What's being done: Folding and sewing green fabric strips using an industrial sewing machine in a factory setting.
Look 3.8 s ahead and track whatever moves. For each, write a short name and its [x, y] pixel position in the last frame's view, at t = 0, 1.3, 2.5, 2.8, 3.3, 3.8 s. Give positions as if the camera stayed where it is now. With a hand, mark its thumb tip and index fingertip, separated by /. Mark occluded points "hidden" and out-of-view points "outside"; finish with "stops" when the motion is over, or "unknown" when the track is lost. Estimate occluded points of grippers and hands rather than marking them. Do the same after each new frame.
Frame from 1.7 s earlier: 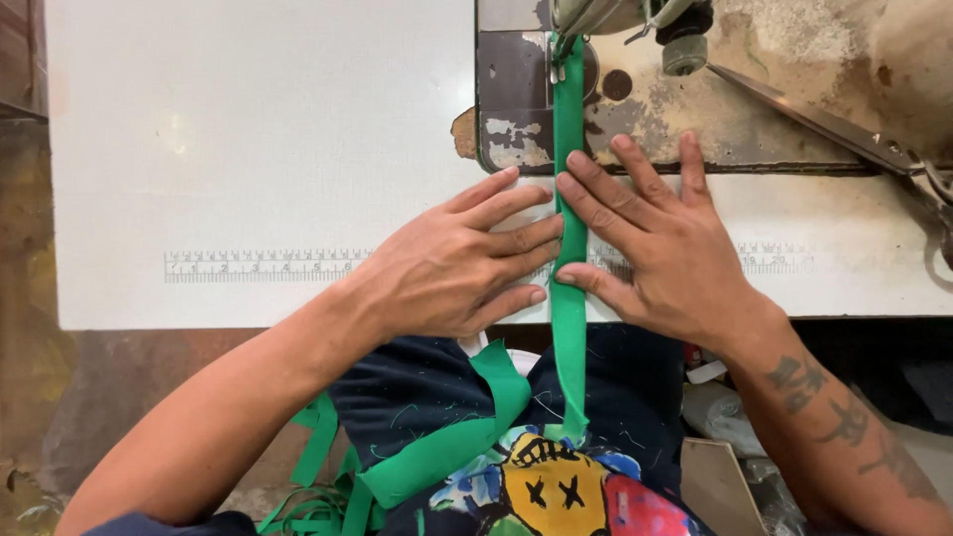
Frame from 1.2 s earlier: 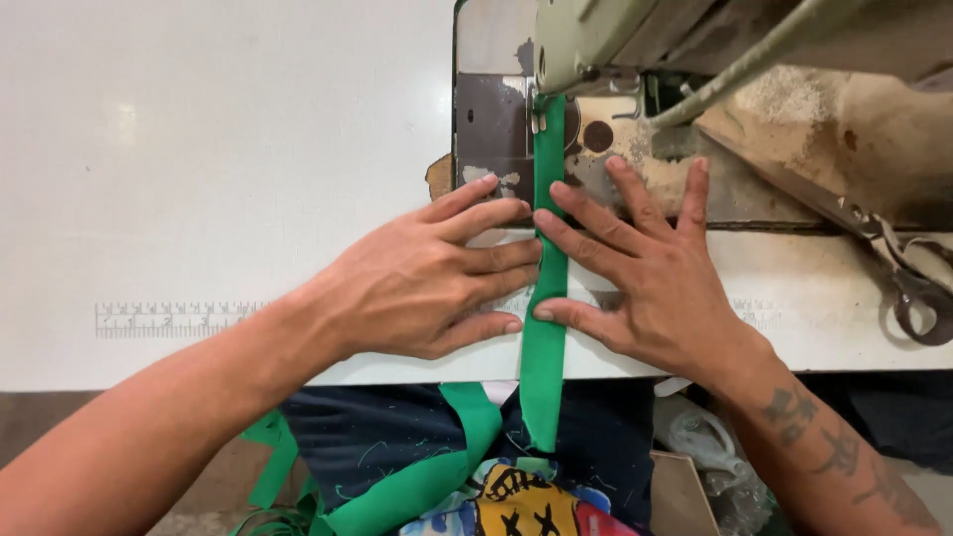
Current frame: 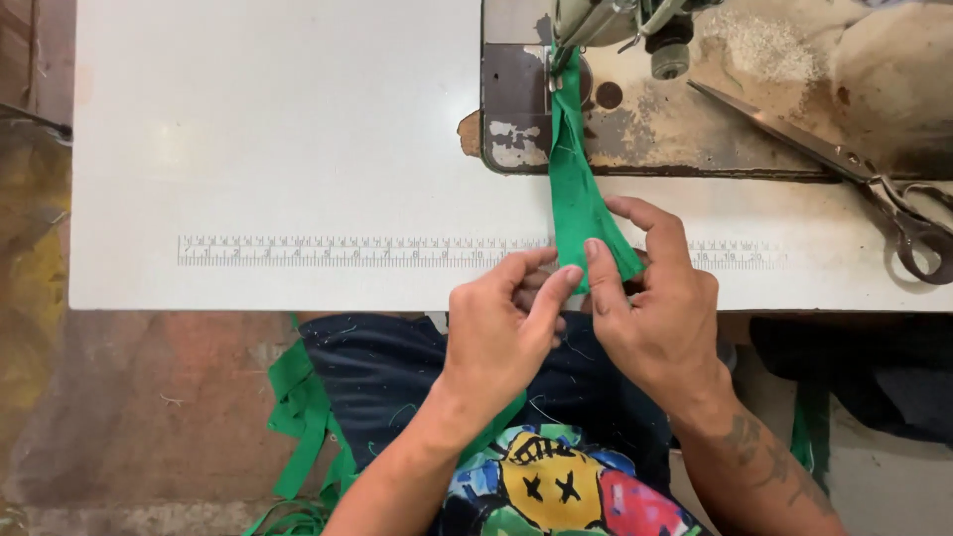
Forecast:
narrow folded green fabric strip: [575, 186] [567, 172] [562, 141] [559, 125] stops
left hand: [572, 274]/[565, 269] [531, 258]/[561, 213] [524, 251]/[556, 214] [523, 207]/[550, 175] [527, 203]/[555, 159] [515, 235]/[539, 179]
right hand: [592, 250]/[610, 209] [573, 275]/[558, 248] [562, 258]/[549, 164] [560, 217]/[548, 131] [558, 198]/[581, 168] [572, 186]/[587, 185]

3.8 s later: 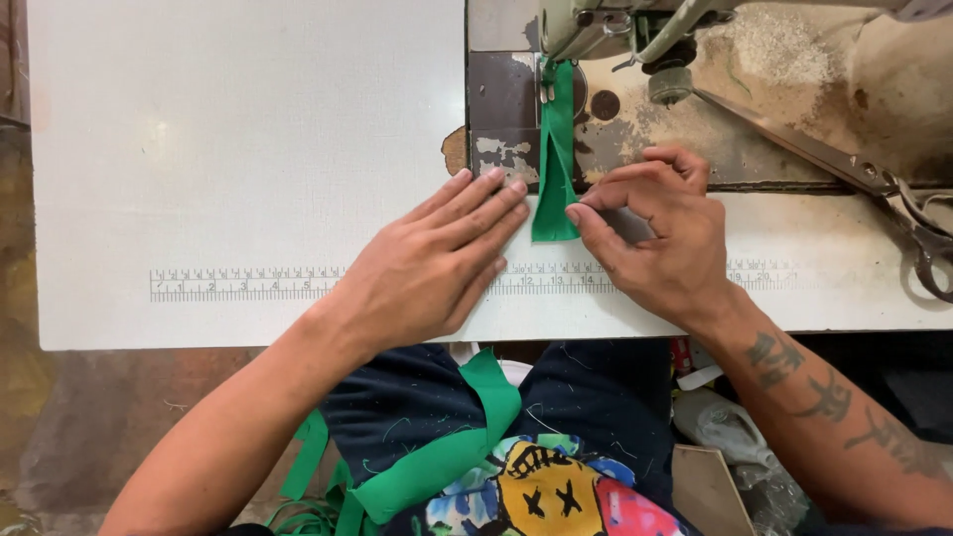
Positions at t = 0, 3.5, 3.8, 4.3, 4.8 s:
narrow folded green fabric strip: [557, 149] [526, 79] stops
long wide green fabric strip: [451, 453] [425, 423] [466, 416] [642, 171] [688, 294]
left hand: [509, 266]/[535, 204] [453, 450]/[418, 452] [473, 409]/[460, 429] unknown
right hand: [570, 211]/[586, 210] [532, 416]/[520, 404] [525, 463]/[526, 442] [638, 394]/[637, 341] [834, 430]/[857, 377]

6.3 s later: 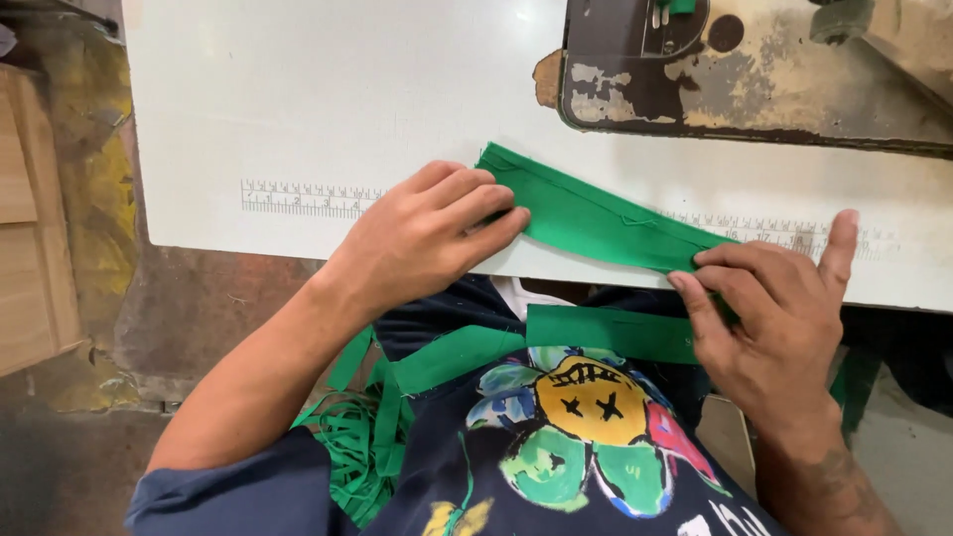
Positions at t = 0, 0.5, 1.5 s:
long wide green fabric strip: [610, 231] [601, 221] [545, 199]
left hand: [500, 212]/[516, 212] [508, 217]/[516, 211] [499, 182]/[477, 150]
right hand: [673, 271]/[694, 288] [559, 260]/[559, 239] [580, 236]/[523, 232]

